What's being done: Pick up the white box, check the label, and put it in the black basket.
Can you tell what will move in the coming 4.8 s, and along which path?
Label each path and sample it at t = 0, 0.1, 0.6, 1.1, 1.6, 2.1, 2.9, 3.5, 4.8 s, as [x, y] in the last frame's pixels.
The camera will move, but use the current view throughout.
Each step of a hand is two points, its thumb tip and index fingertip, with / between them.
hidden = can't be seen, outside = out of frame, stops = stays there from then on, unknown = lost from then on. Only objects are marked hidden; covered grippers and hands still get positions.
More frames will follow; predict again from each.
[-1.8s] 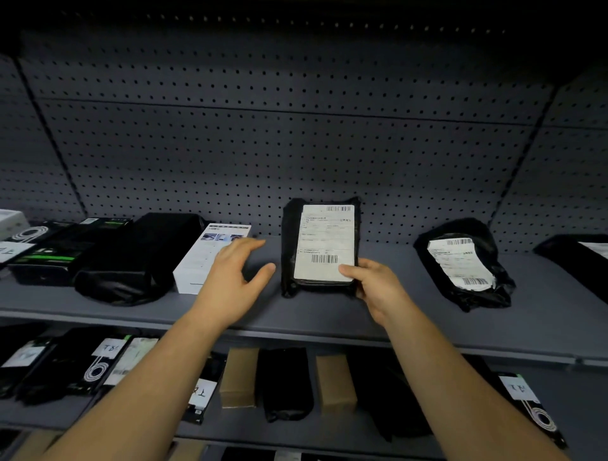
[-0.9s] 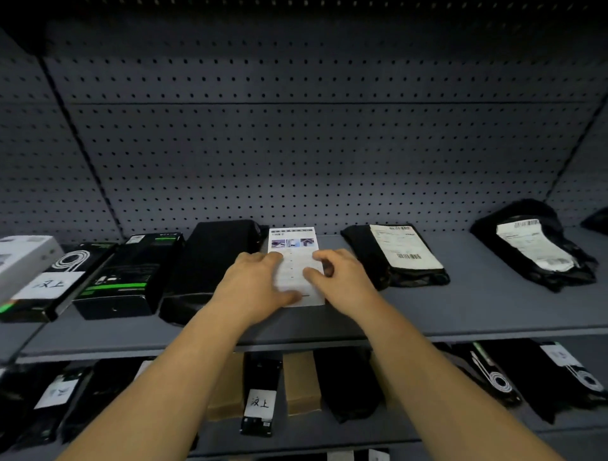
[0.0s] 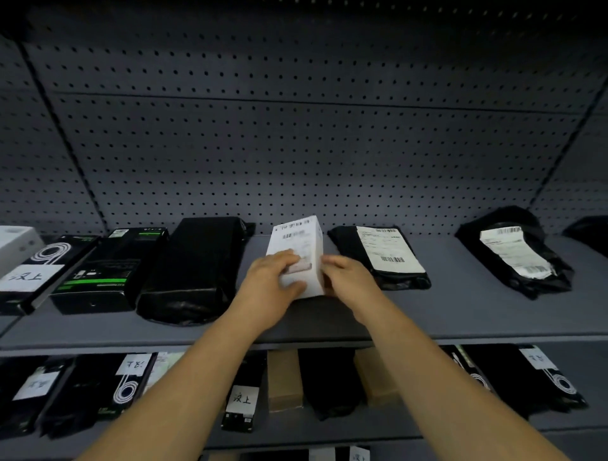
small white box with blue pictures and shipping label: [297, 255] [304, 263] [323, 199] [350, 242] [322, 213] [307, 208] [348, 236] hidden hidden
left hand: [302, 280]/[296, 252] [309, 288]/[303, 262] [302, 246]/[283, 209] [320, 222]/[313, 191] [283, 216]/[280, 201] [272, 224]/[267, 213] [278, 258]/[288, 231] unknown
right hand: [324, 264]/[314, 262] [326, 266]/[319, 282] [328, 237]/[332, 222] [366, 236]/[354, 209] [356, 209]/[361, 184] [325, 250]/[313, 249] [371, 298]/[355, 290] unknown

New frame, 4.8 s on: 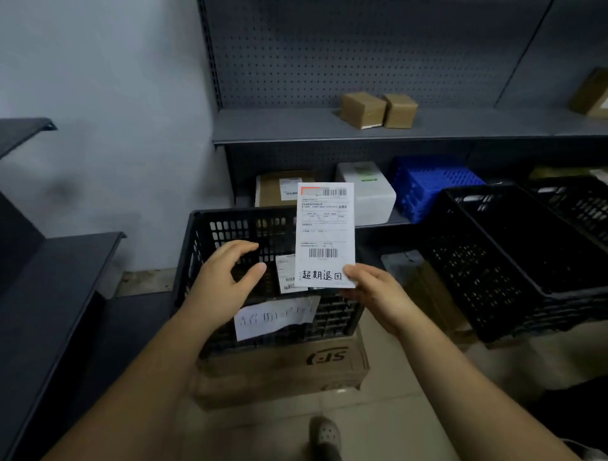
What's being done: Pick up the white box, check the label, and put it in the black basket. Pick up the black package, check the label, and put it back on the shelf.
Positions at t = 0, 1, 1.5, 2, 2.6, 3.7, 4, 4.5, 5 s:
small white box with blue pictures and shipping label: [325, 235] [260, 269] [265, 276] [257, 250] hidden hidden hidden hidden hidden
left hand: [262, 262]/[261, 242] [237, 259]/[234, 255] [235, 259]/[234, 254] [236, 234]/[235, 226] [67, 428]/[16, 414] unknown
right hand: [344, 269]/[332, 272] [269, 277]/[271, 284] [275, 282]/[278, 293] [271, 242]/[274, 236] [155, 334]/[136, 306] unknown

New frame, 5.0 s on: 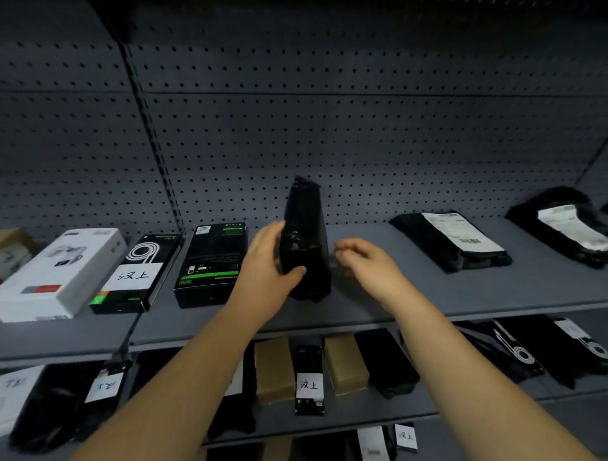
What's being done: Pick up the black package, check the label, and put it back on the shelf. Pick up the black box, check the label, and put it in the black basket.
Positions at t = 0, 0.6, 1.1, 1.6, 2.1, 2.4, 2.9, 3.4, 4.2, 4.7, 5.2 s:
thick black package with shipping label: [305, 240] [351, 248] [346, 246] [349, 208] [337, 197] [344, 200] [354, 234] [351, 243] [357, 241] stops
black box with green stripes: [212, 263] [212, 263] [212, 263] [212, 263] [212, 263] [212, 263] [212, 263] [212, 263] [216, 253] [238, 253] [243, 229]
left hand: [304, 264]/[290, 222] [359, 279]/[349, 247] [336, 268]/[329, 263] [330, 270]/[315, 244] [315, 266]/[301, 236] [314, 266]/[301, 236] [324, 270]/[311, 245] [248, 282]/[234, 258] [206, 274]/[207, 233] [231, 285]/[232, 259] [218, 263]/[213, 232]
right hand: [334, 252]/[331, 242] [377, 247]/[368, 261] [373, 263]/[368, 267] [378, 273]/[368, 245] [374, 272]/[366, 237] [376, 272]/[368, 241] [385, 259]/[380, 257] [375, 240]/[385, 223] [237, 249]/[236, 273] [260, 251]/[257, 265] [258, 262]/[259, 256]

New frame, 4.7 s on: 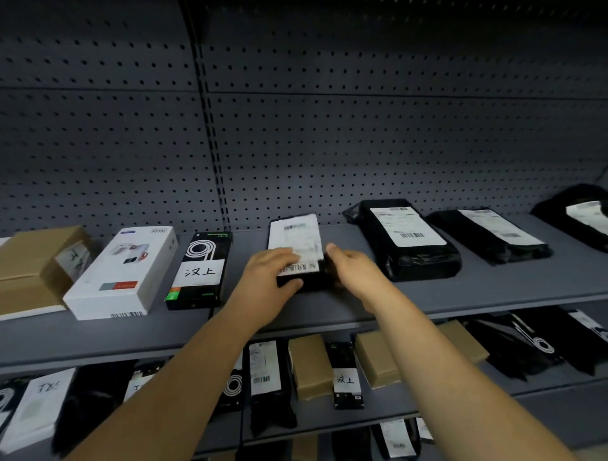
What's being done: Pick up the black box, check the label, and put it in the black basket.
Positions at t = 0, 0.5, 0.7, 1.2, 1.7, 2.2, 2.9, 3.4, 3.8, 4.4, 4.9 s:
black box with green stripes: [296, 249] [307, 225] [313, 194] [328, 256] [294, 205] [303, 200] outside hidden hidden hidden hidden
left hand: [299, 280]/[298, 255] [292, 258]/[285, 228] [301, 244]/[291, 202] [321, 233]/[319, 213] [272, 212]/[264, 203] [250, 222]/[247, 204] [591, 365]/[596, 317] unknown
right hand: [327, 246]/[320, 260] [327, 256]/[324, 250] [334, 238]/[341, 218] [368, 234]/[352, 217] [333, 237]/[328, 225] [324, 252]/[314, 243] outside unknown

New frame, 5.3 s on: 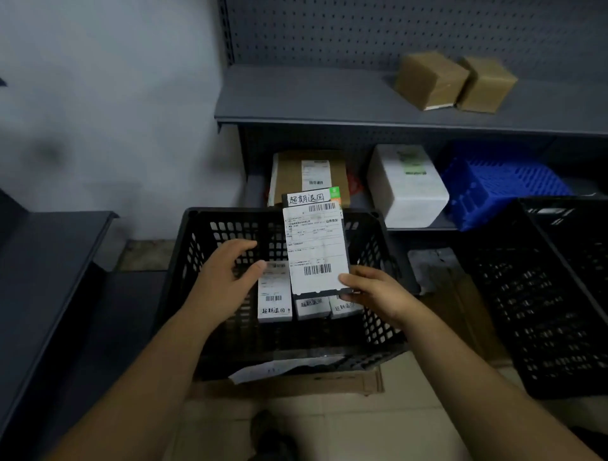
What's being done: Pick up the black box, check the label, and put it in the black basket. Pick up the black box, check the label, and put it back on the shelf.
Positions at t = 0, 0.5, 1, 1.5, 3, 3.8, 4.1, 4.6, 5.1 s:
black box with green stripes: [315, 243] [312, 301] [327, 341] [326, 325] hidden hidden hidden hidden hidden
left hand: [262, 261]/[259, 242] [271, 271]/[268, 261] [277, 279]/[273, 274] [284, 281]/[281, 268] unknown
right hand: [340, 278]/[333, 273] [340, 301]/[331, 283] [350, 319]/[342, 315] [328, 292]/[332, 282] unknown

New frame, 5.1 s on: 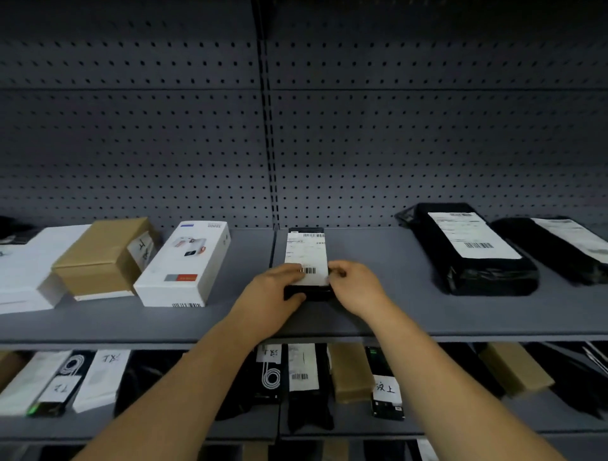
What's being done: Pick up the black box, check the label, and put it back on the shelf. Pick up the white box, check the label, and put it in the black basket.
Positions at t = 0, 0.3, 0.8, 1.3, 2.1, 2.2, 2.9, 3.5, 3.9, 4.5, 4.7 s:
slim black box with white cable picture: [307, 261] [310, 260] [309, 206] [316, 200] [326, 238] [324, 240] [320, 253] stops
white product box with red and grey patch: [184, 263] [184, 263] [184, 263] [184, 263] [184, 263] [184, 263] [184, 263] [195, 253] [205, 254] [224, 260] [221, 249]
left hand: [303, 293]/[302, 268] [298, 281]/[297, 260] [285, 260]/[282, 230] [261, 260]/[260, 235] [276, 280]/[274, 257] [270, 281]/[267, 259] [169, 280]/[167, 255] [167, 275]/[165, 236] [182, 286]/[179, 243] [197, 270]/[195, 248] [193, 270]/[192, 242]
right hand: [334, 271]/[321, 263] [329, 272]/[327, 276] [327, 255]/[328, 233] [331, 255]/[330, 229] [344, 270]/[340, 259] [343, 268]/[337, 260] [317, 261]/[333, 244] [203, 266]/[203, 268] [208, 236]/[215, 243] [235, 263]/[242, 272] [233, 263]/[234, 264]

